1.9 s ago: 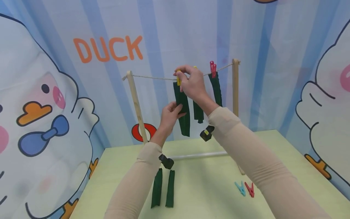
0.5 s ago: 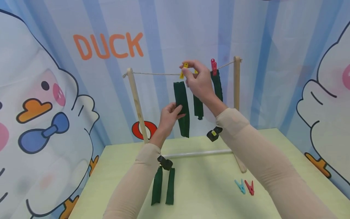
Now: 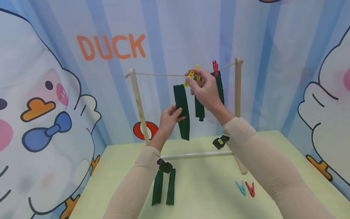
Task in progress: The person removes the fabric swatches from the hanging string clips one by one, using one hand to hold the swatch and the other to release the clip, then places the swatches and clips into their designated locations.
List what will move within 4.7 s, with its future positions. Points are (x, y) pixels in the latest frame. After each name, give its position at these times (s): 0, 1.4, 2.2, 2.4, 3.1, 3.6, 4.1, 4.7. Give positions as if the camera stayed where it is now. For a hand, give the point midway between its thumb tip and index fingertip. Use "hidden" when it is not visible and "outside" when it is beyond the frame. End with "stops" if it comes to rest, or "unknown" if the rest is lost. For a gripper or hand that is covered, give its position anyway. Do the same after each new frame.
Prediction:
long dark green fabric swatch: (183, 112) (183, 128) (184, 146) (182, 146) (184, 149) (185, 156) (185, 165) (185, 178)
yellow clothespin: (189, 78) (214, 117) (221, 128) (224, 129) (229, 131) (230, 147) (242, 164) (255, 179)
left hand: (182, 109) (182, 125) (182, 132) (181, 133) (182, 135) (182, 138) (182, 148) (181, 159)
right hand: (186, 78) (209, 114) (216, 123) (217, 124) (222, 127) (223, 140) (235, 157) (246, 170)

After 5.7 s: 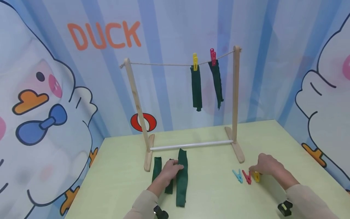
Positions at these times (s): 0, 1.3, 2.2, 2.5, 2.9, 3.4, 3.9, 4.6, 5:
left hand: (180, 159) (177, 167) (177, 167) (178, 166) (179, 164) (181, 158) (184, 147) (186, 119) (183, 114)
right hand: (248, 165) (247, 165) (247, 168) (247, 168) (246, 162) (240, 150) (232, 128) (217, 109) (210, 98)

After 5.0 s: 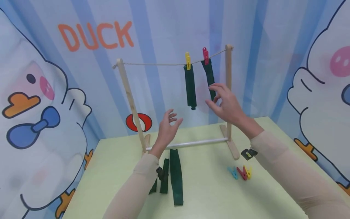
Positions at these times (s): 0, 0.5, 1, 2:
left hand: (177, 114) (177, 109) (179, 101) unknown
right hand: (204, 96) (198, 85) (193, 75) unknown

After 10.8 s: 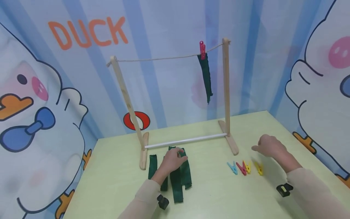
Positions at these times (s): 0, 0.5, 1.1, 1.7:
left hand: (185, 150) (187, 115) (193, 105) (192, 89)

